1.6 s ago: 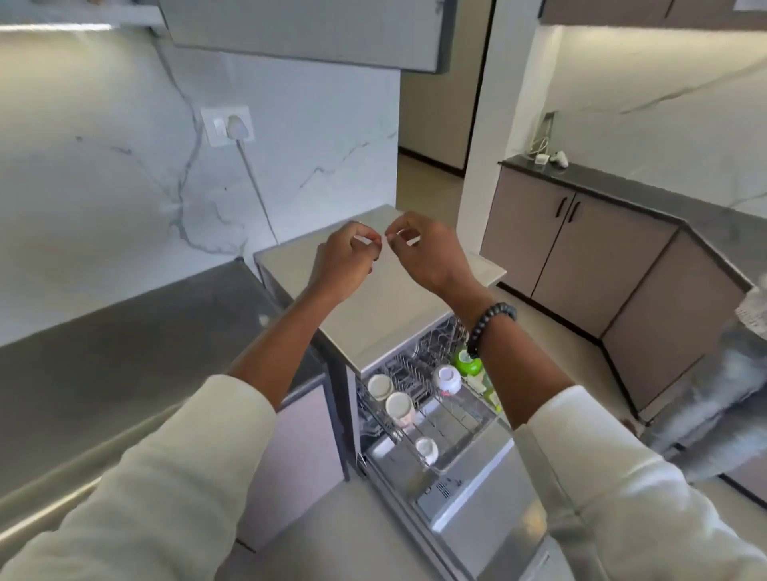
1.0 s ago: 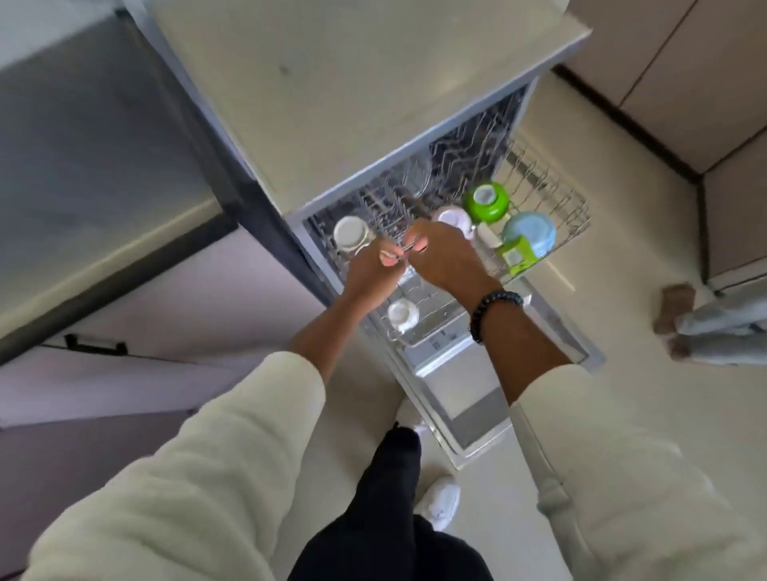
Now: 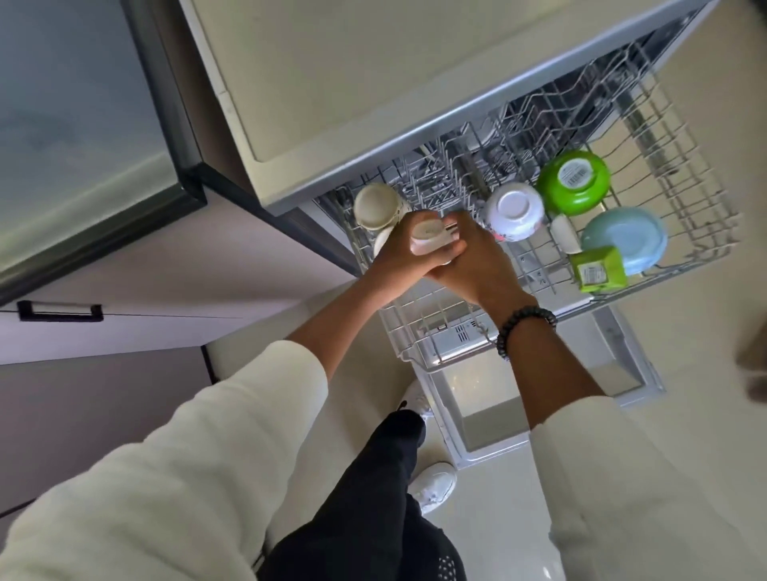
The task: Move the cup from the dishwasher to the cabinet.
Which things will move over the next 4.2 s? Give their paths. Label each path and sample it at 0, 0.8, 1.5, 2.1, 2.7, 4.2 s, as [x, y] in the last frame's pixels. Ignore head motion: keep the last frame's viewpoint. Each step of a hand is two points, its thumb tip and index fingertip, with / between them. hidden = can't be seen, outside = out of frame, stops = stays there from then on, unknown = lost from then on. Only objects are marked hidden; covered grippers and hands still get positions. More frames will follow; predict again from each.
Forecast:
small white teacup with patterned rim: [429, 236] [356, 234] hidden hidden hidden hidden
mug with red flowers: [386, 242] [420, 238] hidden hidden hidden hidden
left hand: [462, 248]/[440, 218] [388, 247]/[355, 213] unknown
right hand: [419, 266]/[442, 228] [404, 268]/[430, 211] unknown

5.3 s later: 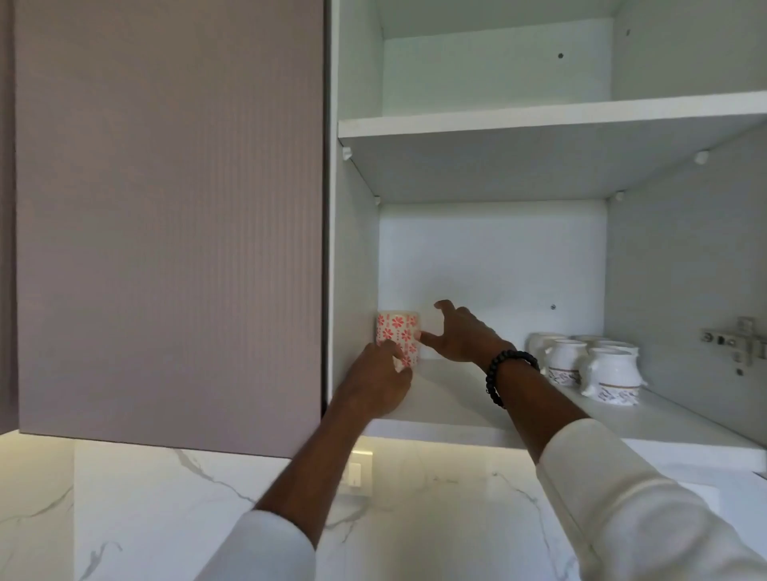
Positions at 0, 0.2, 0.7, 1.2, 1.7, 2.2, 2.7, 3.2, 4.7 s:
left hand: [408, 365]/[400, 351] [417, 360]/[420, 354] outside unknown
right hand: [416, 333]/[439, 304] [451, 333]/[466, 313] outside unknown

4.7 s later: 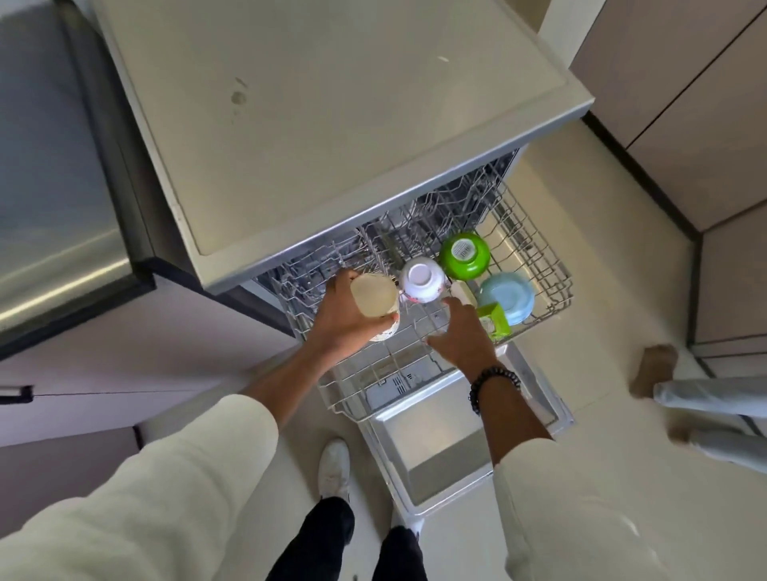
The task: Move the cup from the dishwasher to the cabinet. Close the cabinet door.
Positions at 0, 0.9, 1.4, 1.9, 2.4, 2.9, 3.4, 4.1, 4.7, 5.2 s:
right hand: [427, 340]/[444, 302] outside unknown

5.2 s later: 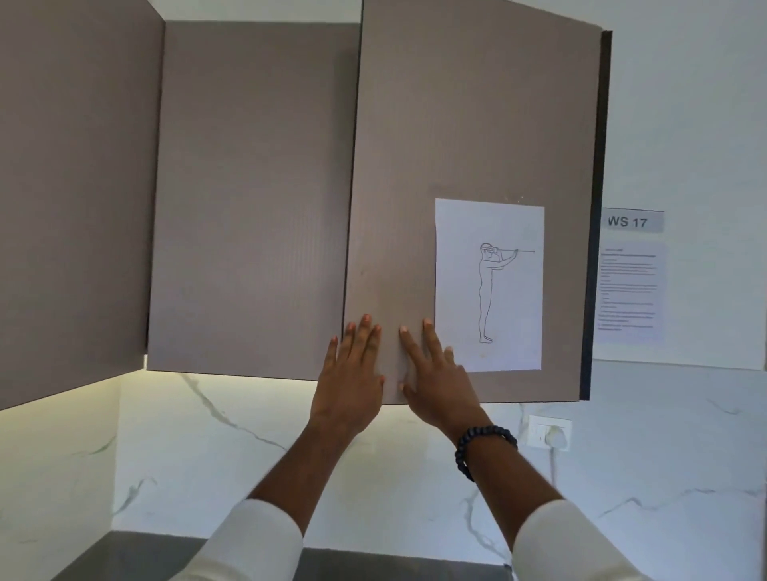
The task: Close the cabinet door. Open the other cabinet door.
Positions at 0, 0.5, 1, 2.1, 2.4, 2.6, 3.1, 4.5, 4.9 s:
brown cabinet door with taped drawing: [476, 206] [470, 233] [637, 195] stops
plain brown cabinet door: [252, 201] [252, 201] [252, 201] [252, 201] [252, 201] [252, 201] [252, 201] [239, 227] [265, 188]
left hand: [385, 368]/[373, 321] [380, 378]/[369, 335] [400, 412]/[391, 370] outside outside outside [179, 411]/[173, 395] [113, 379]/[79, 378] [182, 456]/[136, 434]
right hand: [402, 380]/[409, 328] [398, 391]/[402, 340] [430, 428]/[442, 376] outside outside outside [216, 413]/[225, 388] [154, 385]/[146, 388] [192, 429]/[202, 457]

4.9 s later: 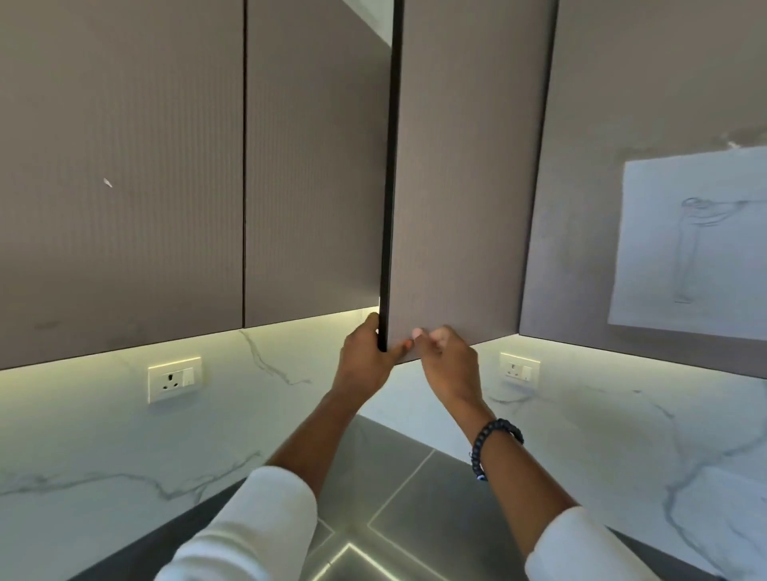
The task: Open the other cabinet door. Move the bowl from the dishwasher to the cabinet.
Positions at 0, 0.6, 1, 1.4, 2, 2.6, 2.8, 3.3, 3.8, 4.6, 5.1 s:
plain brown cabinet door: [465, 174] [621, 123] [633, 141] [637, 136] [617, 198] stops
left hand: [415, 340]/[392, 325] [632, 380]/[617, 331] [666, 410]/[657, 360] [649, 404]/[638, 350] outside outside unknown
right hand: [419, 326]/[423, 346] [639, 347]/[683, 290] [685, 366]/[728, 310] [698, 359]/[754, 307] outside unknown

